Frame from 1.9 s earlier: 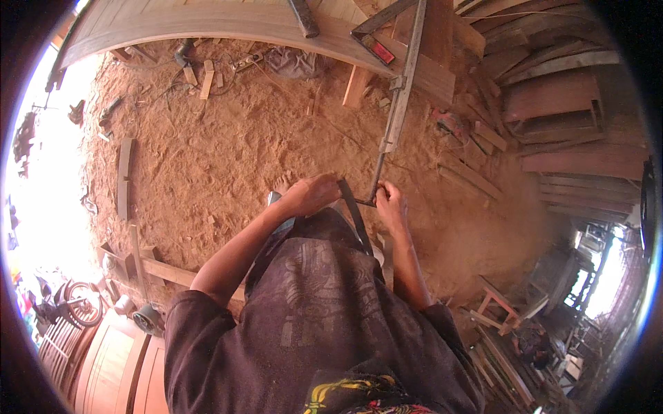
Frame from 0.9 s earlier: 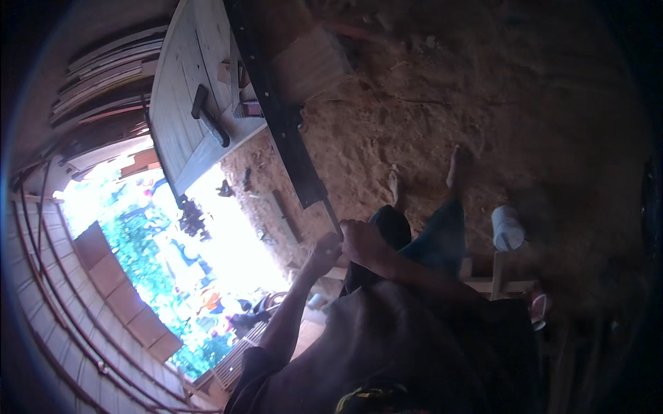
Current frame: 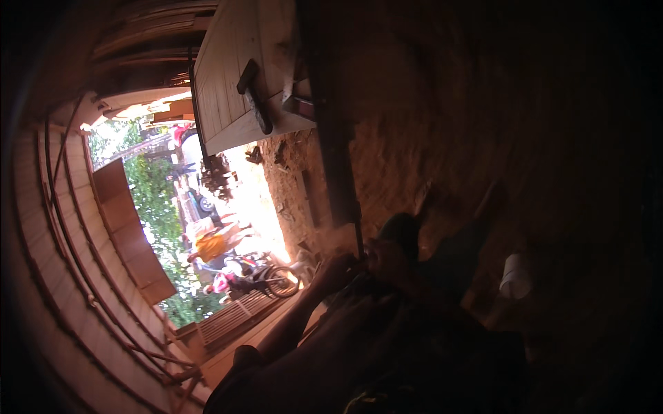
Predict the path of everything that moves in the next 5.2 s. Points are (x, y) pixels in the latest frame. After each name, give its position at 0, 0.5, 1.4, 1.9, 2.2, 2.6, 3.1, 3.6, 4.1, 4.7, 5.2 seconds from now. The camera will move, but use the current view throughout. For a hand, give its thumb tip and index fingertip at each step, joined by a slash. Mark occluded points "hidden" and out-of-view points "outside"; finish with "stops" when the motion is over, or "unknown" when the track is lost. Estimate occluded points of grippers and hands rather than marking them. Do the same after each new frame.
long metal bar clamp with T-handle: (333, 135) (364, 107) (342, 93) (233, 47) stops
try square with red handle: (289, 98) (289, 98) (247, 51) (259, 65) stops
hatchet with dark handle: (254, 96) (254, 96) (254, 96) (254, 96) (254, 96) (251, 87) (230, 111) (288, 108) (291, 47) (316, 60) (298, 74)
flat wood offcut: (280, 51) (280, 51) (280, 51) (290, 51) (221, 78) (248, 118) (249, 119) (270, 74) (303, 48) (253, 75) (254, 89)
left hand: (361, 268)/(354, 266) (334, 166)/(337, 158) (268, 48)/(253, 41) (312, 50)/(310, 21) (256, 73)/(245, 57) (270, 124)/(265, 108) (274, 122)/(267, 105) (301, 84)/(288, 62) (324, 59)/(316, 36) (273, 87)/(264, 65) (265, 105)/(252, 82)
right hand: (367, 251)/(364, 247) (407, 237)/(410, 227) (412, 231)/(420, 223) (444, 251)/(456, 251) (352, 193)/(362, 185) (281, 110)/(279, 83) (251, 141)/(258, 122) (301, 127)/(317, 119) (318, 70)/(308, 29) (311, 77)/(342, 51) (273, 72)/(282, 61)

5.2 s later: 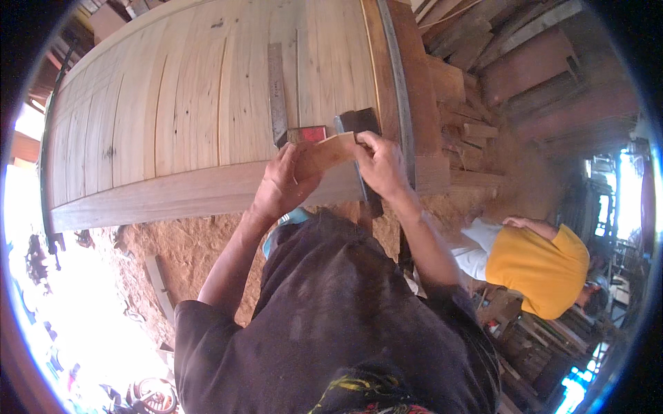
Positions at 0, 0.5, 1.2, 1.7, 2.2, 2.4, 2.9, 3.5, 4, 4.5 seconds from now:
long metal bar clamp with T-handle: (407, 129) (407, 129) (407, 129) (420, 184) (408, 195) (399, 214) (396, 210) (404, 194) (397, 209) (400, 211)
flat wood offcut: (324, 154) (278, 155) (287, 162) stops
small split wood block: hidden (372, 154) (366, 202) (435, 263) (408, 293) (410, 293) (407, 307) (382, 327) (408, 204) (413, 195)
left hand: (319, 175)/(311, 143) (288, 173)/(271, 134) (366, 223)/(373, 187) (431, 279)/(433, 253) (418, 289)/(403, 292) (415, 291)/(402, 292) (411, 316)/(402, 305) (374, 337)/(390, 320) (401, 216)/(419, 200) (409, 210)/(415, 194)
right hand: (348, 146)/(352, 138) (379, 154)/(369, 150) (372, 285)/(363, 280) (380, 296)/(373, 303) (362, 283)/(355, 281) (367, 283)/(366, 280) (347, 276)/(353, 276) (376, 278)/(378, 274) (406, 286)/(418, 284) (347, 288)/(332, 275)

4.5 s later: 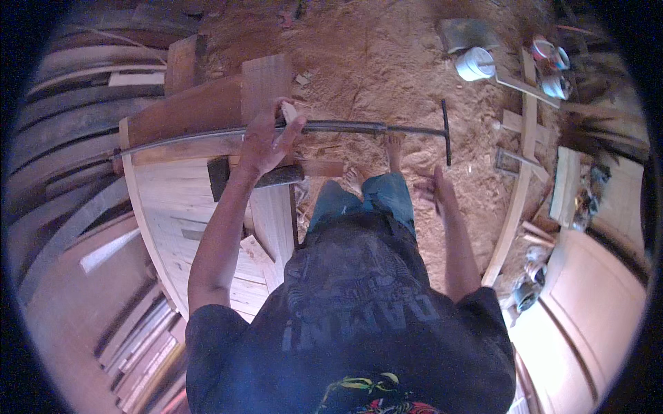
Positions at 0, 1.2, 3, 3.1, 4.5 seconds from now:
long metal bar clamp with T-handle: (311, 126) (319, 125) (285, 148) (285, 149) (290, 152)
small split wood block: (289, 112) (296, 115) (303, 115) (303, 112) (293, 108)
left hand: (306, 119)/(292, 103) (313, 129)/(297, 107) (278, 149)/(288, 122) (278, 150)/(288, 123) (294, 149)/(300, 99)
right hand: (439, 165)/(422, 173) (470, 131)/(441, 132) (309, 116)/(305, 100) (309, 114)/(304, 99) (303, 116)/(297, 102)

